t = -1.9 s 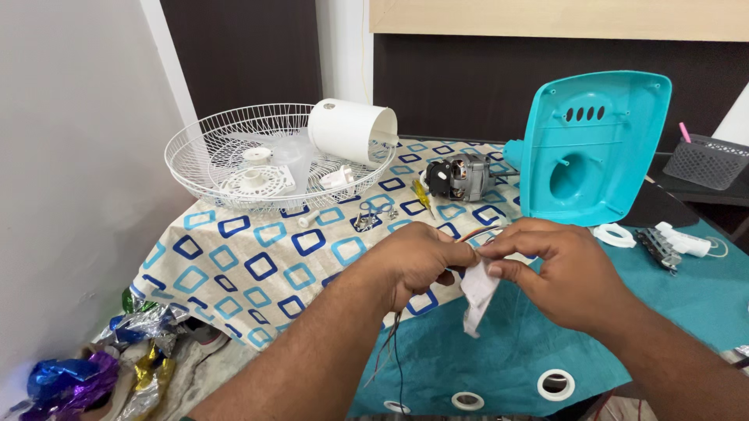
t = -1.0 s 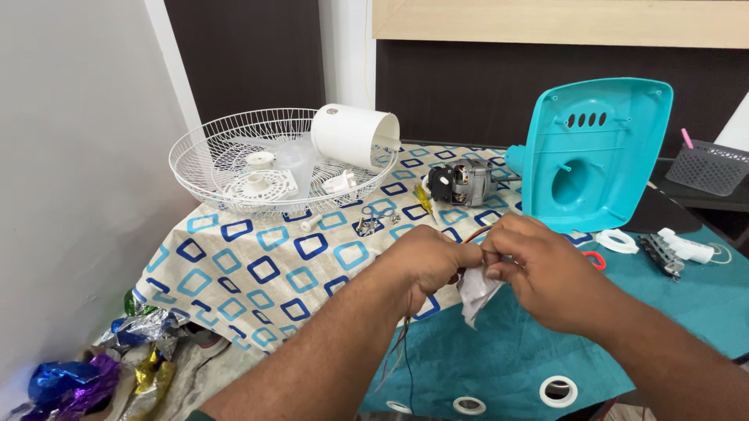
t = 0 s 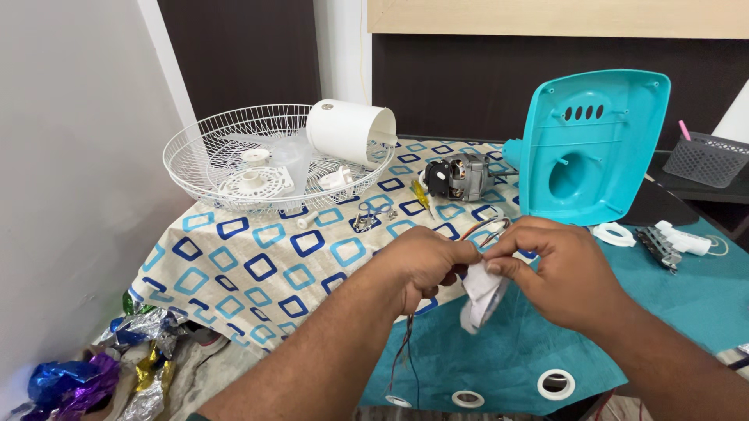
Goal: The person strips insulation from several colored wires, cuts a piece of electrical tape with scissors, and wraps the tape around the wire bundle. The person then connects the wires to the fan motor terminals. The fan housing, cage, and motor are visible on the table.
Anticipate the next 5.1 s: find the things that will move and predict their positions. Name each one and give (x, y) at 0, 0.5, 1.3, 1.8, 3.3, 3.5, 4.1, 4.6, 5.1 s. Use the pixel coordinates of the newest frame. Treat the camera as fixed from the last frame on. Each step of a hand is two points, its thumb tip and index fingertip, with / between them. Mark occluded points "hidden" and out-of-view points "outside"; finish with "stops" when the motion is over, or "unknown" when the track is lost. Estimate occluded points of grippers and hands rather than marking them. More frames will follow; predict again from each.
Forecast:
bundle of colored wires: (463, 237) (467, 238) (454, 233) (463, 245) (476, 249) (473, 241) (452, 222) (442, 227) (401, 217)
roll of clear tape: (482, 298) (493, 298) (488, 268) (474, 235) (481, 242) (486, 231) (479, 221) (474, 222) (481, 234)
white paper strip: (480, 284) (485, 284) (485, 273) hidden hidden hidden (483, 215) (481, 214) (439, 209)
left hand: (478, 256)/(471, 270) (480, 254)/(468, 267) (480, 246)/(472, 258) (491, 251)/(494, 267) (490, 257)/(485, 270) (491, 243)/(491, 258) (474, 224)/(481, 233) (474, 222)/(478, 223) (423, 213)/(426, 219)
right hand: (486, 266)/(489, 260) (495, 261)/(499, 261) (495, 249)/(511, 219) (500, 249)/(497, 281) (505, 255)/(501, 278) (513, 244)/(505, 260) (502, 248)/(515, 217) (510, 246)/(513, 230) (483, 264)/(494, 250)

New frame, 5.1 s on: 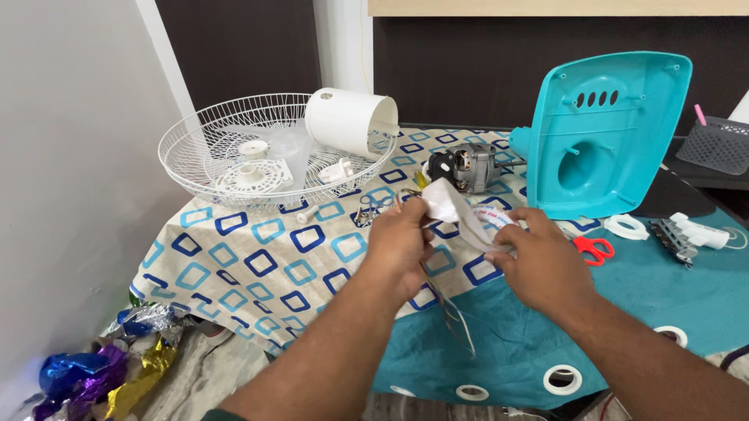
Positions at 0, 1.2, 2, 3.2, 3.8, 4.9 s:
bundle of colored wires: (403, 210) (408, 241) (445, 246) (468, 243) (449, 244) (458, 230)
white paper strip: (442, 201) (455, 234) (479, 247) (484, 244) (487, 248) (481, 236)
left hand: (426, 206)/(428, 212) (444, 236)/(447, 234) (495, 252)/(471, 234) (492, 270)/(463, 229) (490, 261)/(488, 252) (480, 250)/(446, 228)
right hand: (488, 258)/(499, 243) (509, 233)/(517, 225) (509, 259)/(503, 259) (498, 252)/(498, 275) (498, 258)/(495, 271) (490, 256)/(484, 275)

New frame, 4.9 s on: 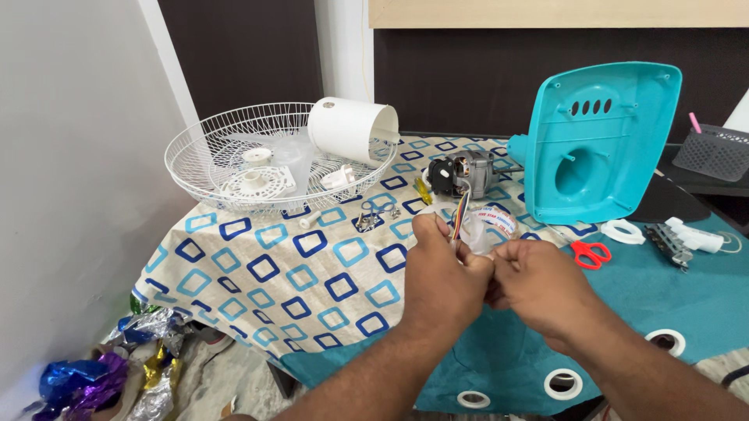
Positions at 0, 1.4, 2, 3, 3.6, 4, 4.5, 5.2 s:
bundle of colored wires: (455, 234) (469, 244) (474, 243) (462, 242) (460, 264) (461, 259) (468, 259) (510, 220)
white paper strip: (477, 240) hidden hidden (478, 263) (467, 305) (471, 301) (484, 298) (528, 279)
left hand: (477, 253)/(443, 232) (471, 248)/(461, 250) (480, 247)/(462, 245) (462, 250)/(462, 220) (493, 280)/(468, 284) (489, 271)/(468, 273) (494, 266)/(484, 279) (532, 235)/(513, 237)
right hand: (487, 260)/(481, 279) (494, 245)/(487, 263) (495, 257)/(500, 288) (501, 255)/(483, 258) (518, 251)/(512, 261) (514, 250)/(506, 262) (562, 221)/(536, 250) (596, 261)/(587, 236)

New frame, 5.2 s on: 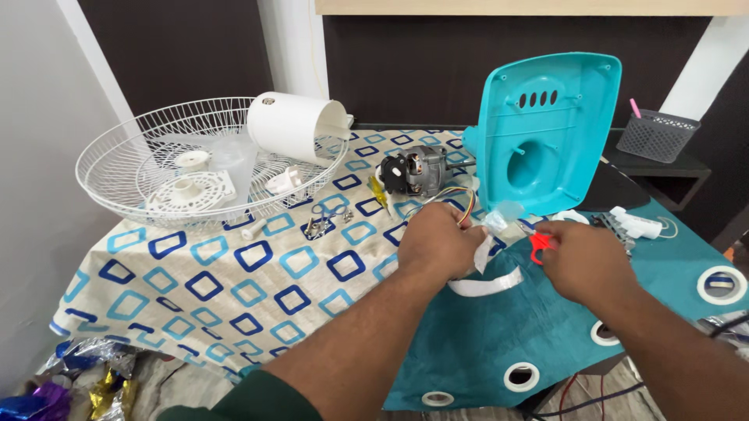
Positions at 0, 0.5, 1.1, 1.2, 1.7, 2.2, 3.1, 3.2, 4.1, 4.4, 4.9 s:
bundle of colored wires: (462, 219) (467, 205) (470, 211) (470, 210) (469, 207) (469, 206) (388, 189) (387, 180) (449, 243) (422, 174) (410, 106)
roll of clear tape: (441, 228) (441, 228) (441, 228) (441, 228) (441, 228) (441, 228) (441, 228) (441, 228) (451, 220) (441, 157) (405, 155)
red-handled scissors: (540, 242) (549, 261) (534, 259) (533, 258) (532, 255) (528, 255) (507, 288) (507, 284) (539, 238) stops
white paper strip: (482, 278) (486, 264) (482, 271) (482, 272) (481, 266) (485, 265) (437, 202) (438, 177) (453, 160) (459, 153) (458, 150)
piece of clear tape: hidden hidden hidden hidden (518, 207) hidden hidden hidden (510, 231) stops
left hand: (485, 233)/(467, 236) (484, 217)/(473, 221) (493, 226)/(484, 228) (493, 226)/(483, 228) (490, 222)/(480, 225) (491, 222)/(481, 222) (411, 199)/(414, 205) (411, 178)/(415, 181) (449, 253)/(447, 243) (439, 182)/(437, 171) (409, 109)/(397, 93)
right hand: (549, 254)/(540, 229) (537, 270)/(539, 267) (529, 261)/(520, 258) (531, 259)/(521, 257) (530, 256)/(519, 255) (528, 260)/(519, 261) (506, 303)/(508, 293) (507, 294)/(506, 285) (532, 240)/(535, 244) stops

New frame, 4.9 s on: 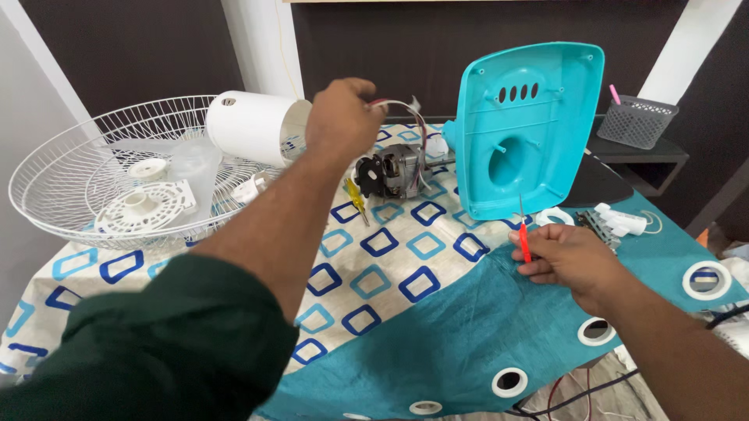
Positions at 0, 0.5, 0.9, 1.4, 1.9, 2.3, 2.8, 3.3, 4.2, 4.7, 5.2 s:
bundle of colored wires: (384, 103) (429, 238) (439, 257) (445, 252) (444, 235) (428, 217) (450, 223) (458, 223) (463, 214) (457, 207) (453, 215)
roll of clear tape: (381, 156) (352, 153) stops
red-handled scissors: (524, 239) (524, 237) (529, 240) (543, 243) (537, 265) (532, 264) hidden hidden hidden hidden hidden
left hand: (383, 106)/(370, 88) (429, 252)/(417, 221) (434, 274)/(423, 241) (452, 272)/(437, 257) (438, 242)/(438, 245) (422, 221)/(431, 227) (441, 234)/(449, 239) (451, 242)/(445, 241) (454, 219)/(464, 232) (444, 219)/(438, 221) (447, 222)/(448, 237)
right hand: (519, 235)/(520, 247) (518, 233)/(519, 244) (525, 239)/(523, 243) (535, 255)/(553, 248) (544, 270)/(559, 258) (535, 260)/(535, 245) (467, 212)/(452, 223) (461, 213)/(451, 226) (476, 189)/(444, 185) (462, 199)/(460, 223) (464, 214)/(451, 211)

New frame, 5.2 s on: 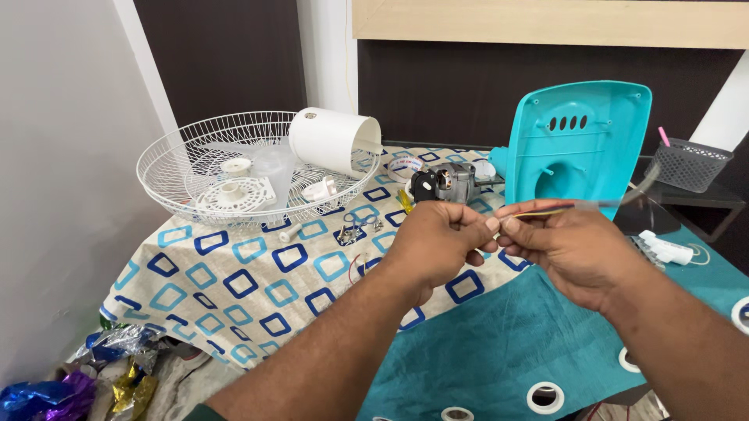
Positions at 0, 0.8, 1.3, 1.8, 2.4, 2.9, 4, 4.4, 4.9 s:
bundle of colored wires: (501, 220) (493, 218) (497, 226) (468, 234) (439, 217) (429, 218) (415, 221) stops
piece of clear tape: (532, 250) (532, 250) (532, 250) (532, 250) (532, 250) (532, 250) (532, 250) (544, 249) (457, 203)
left hand: (497, 223)/(495, 238) (490, 224)/(488, 233) (487, 237)/(489, 248) (462, 204)/(479, 212) (431, 169)/(432, 172) (417, 171)/(403, 175) (520, 266)/(515, 256) (543, 266)/(519, 258) (458, 214)/(453, 216)
right hand: (511, 220)/(498, 218) (510, 221)/(494, 217) (502, 224)/(492, 233) (505, 204)/(457, 238) (472, 269)/(453, 289) (458, 262)/(438, 272) (552, 262)/(562, 253) (556, 263)/(562, 248) (562, 253)/(570, 255)

